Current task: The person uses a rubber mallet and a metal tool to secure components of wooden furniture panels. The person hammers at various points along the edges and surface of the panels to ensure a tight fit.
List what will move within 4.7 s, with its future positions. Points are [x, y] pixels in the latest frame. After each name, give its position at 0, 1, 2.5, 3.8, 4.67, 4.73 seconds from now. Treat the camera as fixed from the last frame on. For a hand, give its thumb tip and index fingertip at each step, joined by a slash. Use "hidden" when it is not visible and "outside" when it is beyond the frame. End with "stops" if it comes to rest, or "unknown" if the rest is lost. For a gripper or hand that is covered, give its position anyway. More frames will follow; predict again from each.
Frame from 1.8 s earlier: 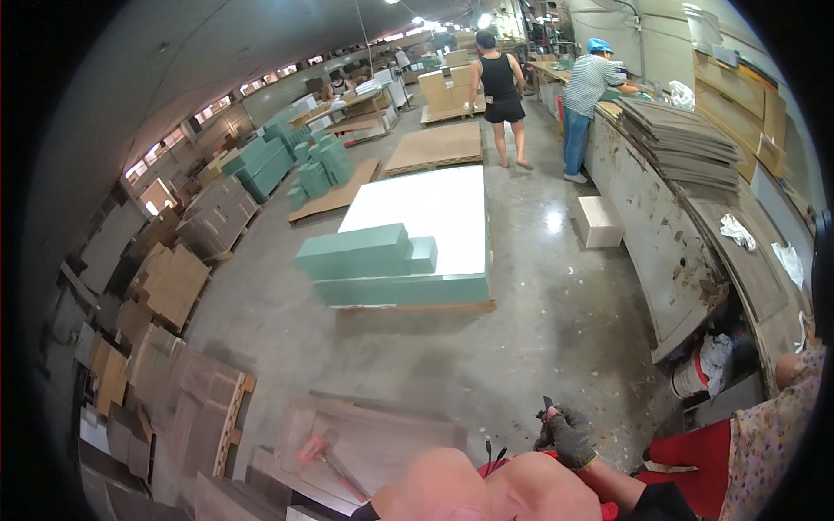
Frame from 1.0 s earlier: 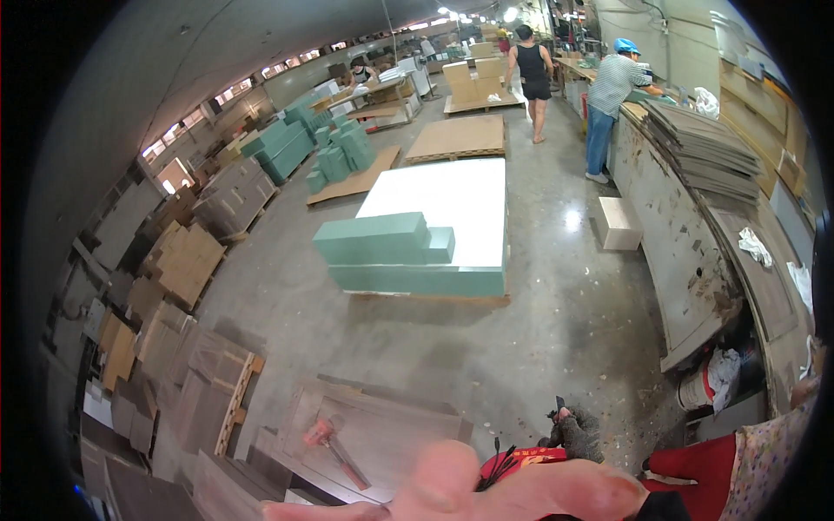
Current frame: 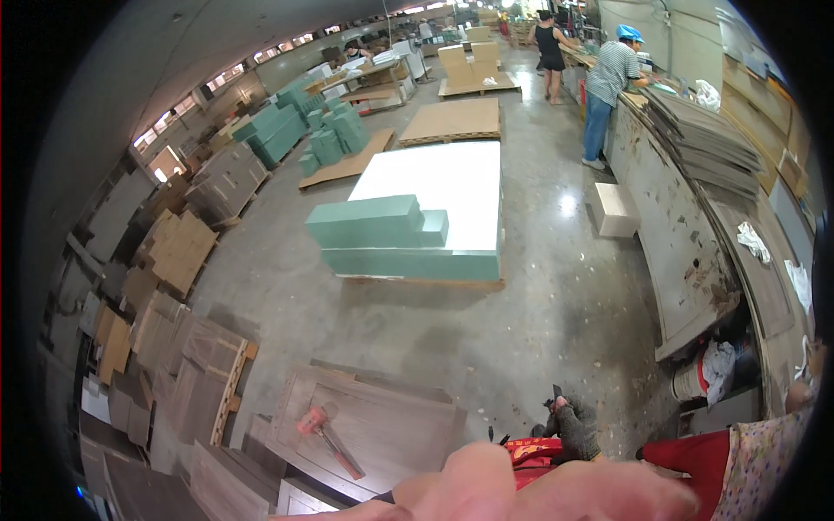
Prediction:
flat dark metal blade: [558, 392] [559, 395] [546, 397] [580, 379] [603, 356] [597, 360]
left hand: outside/[393, 511] outside [537, 364]/[480, 303] [555, 329]/[506, 301] stops
right hand: [561, 399]/[553, 414] [561, 403]/[552, 413] [549, 404]/[542, 416] [580, 390]/[577, 380] [585, 365]/[625, 308] [575, 376]/[612, 318]

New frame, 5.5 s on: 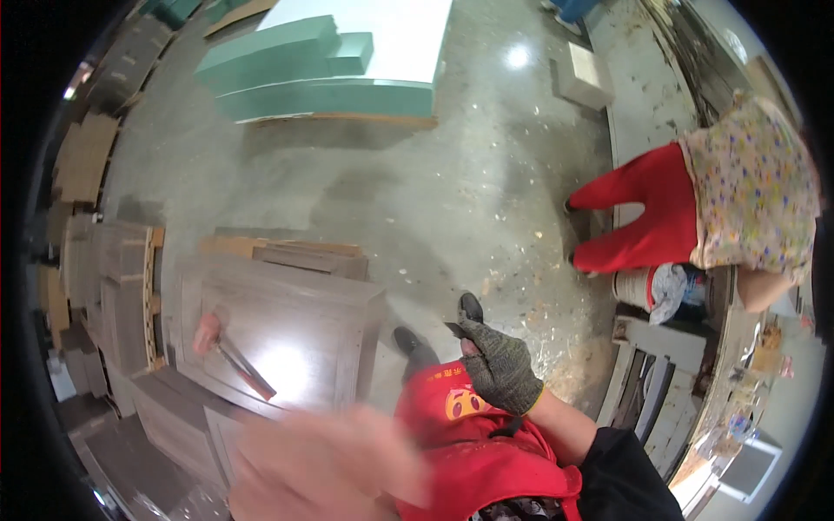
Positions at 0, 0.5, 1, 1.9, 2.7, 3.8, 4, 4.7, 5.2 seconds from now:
red rubber mallet: [223, 346] [223, 346] [223, 346] [223, 346] [223, 346] [223, 346] [223, 346] [221, 319] [442, 311]
flat dark metal blade: [457, 331] [428, 272] [402, 271] hidden [400, 272] [363, 293] [362, 293] stops
left hand: [358, 459]/[365, 464] [315, 257]/[305, 251] [310, 264]/[313, 265] [322, 277]/[320, 250] [326, 280]/[310, 258] [310, 266]/[311, 266] [311, 261]/[317, 260] [238, 347]/[242, 356] [408, 353]/[395, 327]
right hand: [477, 335]/[469, 311] [429, 285]/[428, 289] [408, 280]/[407, 281] [391, 317]/[383, 306] [400, 286]/[401, 281] [383, 329]/[369, 310] [357, 324]/[346, 306] [405, 287]/[397, 264] [419, 302]/[418, 299]

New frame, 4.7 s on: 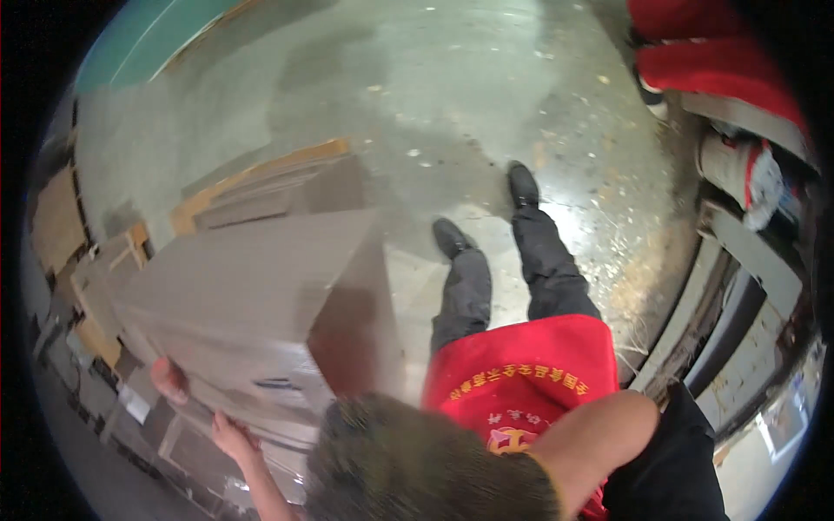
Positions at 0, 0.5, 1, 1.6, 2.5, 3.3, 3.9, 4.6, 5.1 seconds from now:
red rubber mallet: [186, 396] [464, 308] [420, 269] [399, 264] [389, 265] [388, 277] [395, 283] [395, 276] [395, 259]
left hand: [218, 418]/[229, 423] [415, 449]/[376, 417] [187, 316]/[214, 316] [202, 326]/[213, 322] [220, 328]/[217, 319] [237, 332]/[221, 316] stops
right hand: outside/[287, 436] [408, 355]/[406, 331] [404, 279]/[399, 285] [386, 273]/[382, 280] [383, 282]/[383, 284] [379, 297]/[382, 304] [383, 302]/[385, 314] [383, 296]/[385, 307] [392, 269]/[395, 269]

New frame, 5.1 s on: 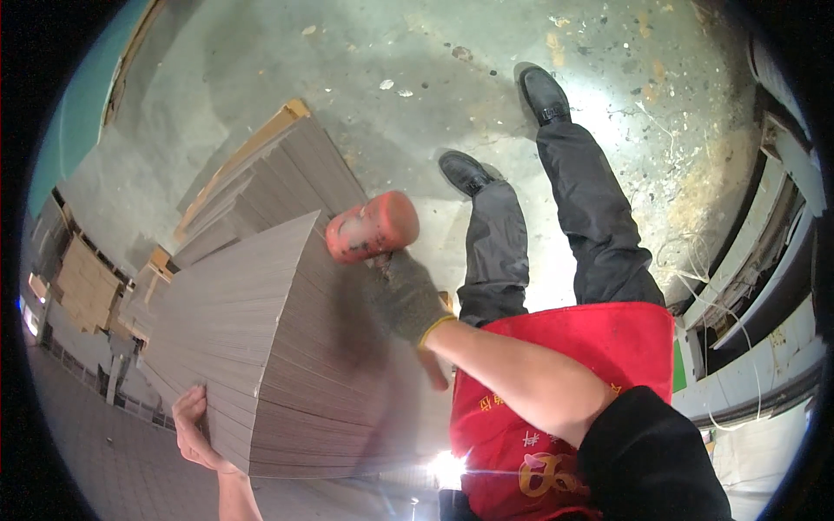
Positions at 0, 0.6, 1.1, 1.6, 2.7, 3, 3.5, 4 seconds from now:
red rubber mallet: [379, 247] [390, 237] [385, 233] [363, 290] [389, 401] [375, 408] [369, 439] [365, 450]
left hand: [212, 418]/[204, 402] [202, 422]/[202, 404] [213, 418]/[200, 399] [212, 414]/[201, 400] [184, 417]/[211, 404] stops
right hand: [375, 265]/[383, 260] [374, 267]/[378, 258] [374, 257]/[378, 244] [358, 337]/[368, 334] [372, 423]/[358, 412] [366, 431]/[348, 420] [371, 448]/[347, 436] [364, 445]/[333, 442]

